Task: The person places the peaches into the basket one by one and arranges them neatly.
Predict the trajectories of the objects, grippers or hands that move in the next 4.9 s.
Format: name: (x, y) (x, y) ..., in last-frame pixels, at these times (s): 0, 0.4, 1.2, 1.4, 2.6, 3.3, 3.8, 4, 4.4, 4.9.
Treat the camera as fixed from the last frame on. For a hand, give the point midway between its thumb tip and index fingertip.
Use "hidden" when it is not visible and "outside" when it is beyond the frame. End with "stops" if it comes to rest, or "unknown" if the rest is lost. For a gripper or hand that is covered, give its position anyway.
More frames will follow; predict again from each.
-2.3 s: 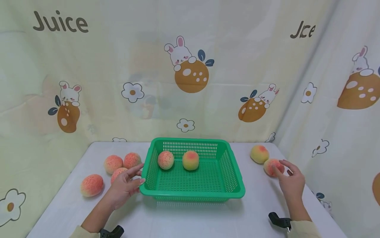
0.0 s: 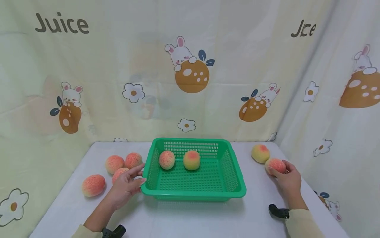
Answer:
pink speckled peach: (275, 167) (275, 167) (273, 169) (271, 168) (257, 159) (243, 151) (232, 147) (231, 146) (224, 146) (220, 147)
right hand: (282, 162) (280, 162) (278, 164) (276, 163) (261, 154) (247, 148) (238, 145) (236, 144) (229, 144) (225, 144)

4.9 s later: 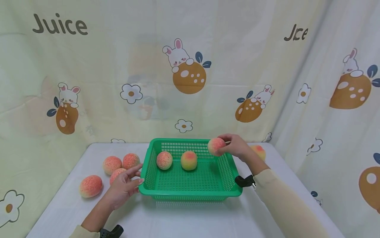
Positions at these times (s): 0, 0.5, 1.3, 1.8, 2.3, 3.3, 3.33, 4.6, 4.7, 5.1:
pink speckled peach: (217, 147) (214, 149) (213, 151) (212, 152) (212, 156) (211, 161) stops
right hand: (222, 144) (219, 147) (219, 148) (217, 150) (217, 155) (220, 150) (220, 150) (250, 148) (253, 147) (261, 147)

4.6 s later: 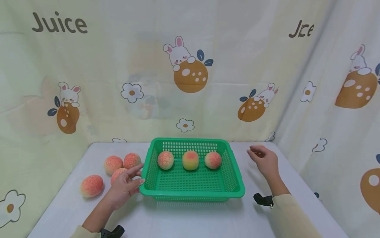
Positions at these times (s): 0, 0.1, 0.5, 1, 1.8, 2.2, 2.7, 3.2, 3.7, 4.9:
yellow peach with red blush: (260, 154) (260, 154) (260, 154) (259, 154) (259, 154) (259, 154) (258, 154) (255, 151) (253, 153) (247, 157)
right hand: (252, 148) (255, 147) (264, 147) (264, 147) (263, 148) (263, 148) (262, 148) (259, 146) (258, 147) (251, 151)

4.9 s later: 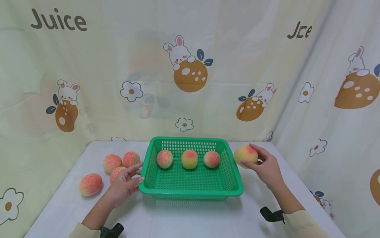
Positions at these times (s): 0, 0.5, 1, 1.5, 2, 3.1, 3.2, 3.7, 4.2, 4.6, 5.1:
yellow peach with red blush: (246, 156) (238, 158) (225, 160) (214, 163) (202, 163) (179, 165) (178, 166) (171, 167) (167, 171) (165, 173) (163, 175)
right hand: (250, 150) (242, 152) (230, 156) (218, 159) (206, 158) (184, 161) (182, 162) (176, 163) (173, 168) (171, 168) (172, 172)

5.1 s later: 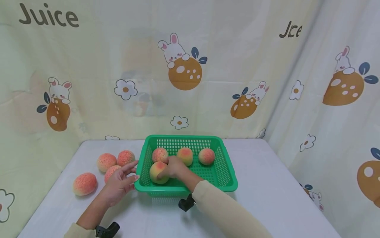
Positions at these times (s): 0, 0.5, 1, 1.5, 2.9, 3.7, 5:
left hand: (148, 166) (148, 166) (148, 166) (140, 165) (112, 164) (100, 163) (97, 174)
right hand: (168, 170) (169, 173) (169, 173) (171, 169) (198, 157) (226, 158) (236, 171)

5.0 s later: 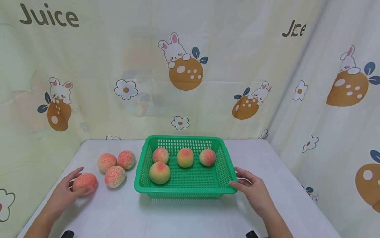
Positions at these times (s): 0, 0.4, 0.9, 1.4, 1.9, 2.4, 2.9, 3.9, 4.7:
large pink speckled peach: (85, 184) (85, 184) (85, 184) (85, 184) (87, 183) (88, 183) (93, 179) (115, 169) (140, 165)
left hand: (98, 174) (96, 175) (96, 178) (96, 178) (97, 177) (99, 177) (104, 173) (125, 163) (151, 161)

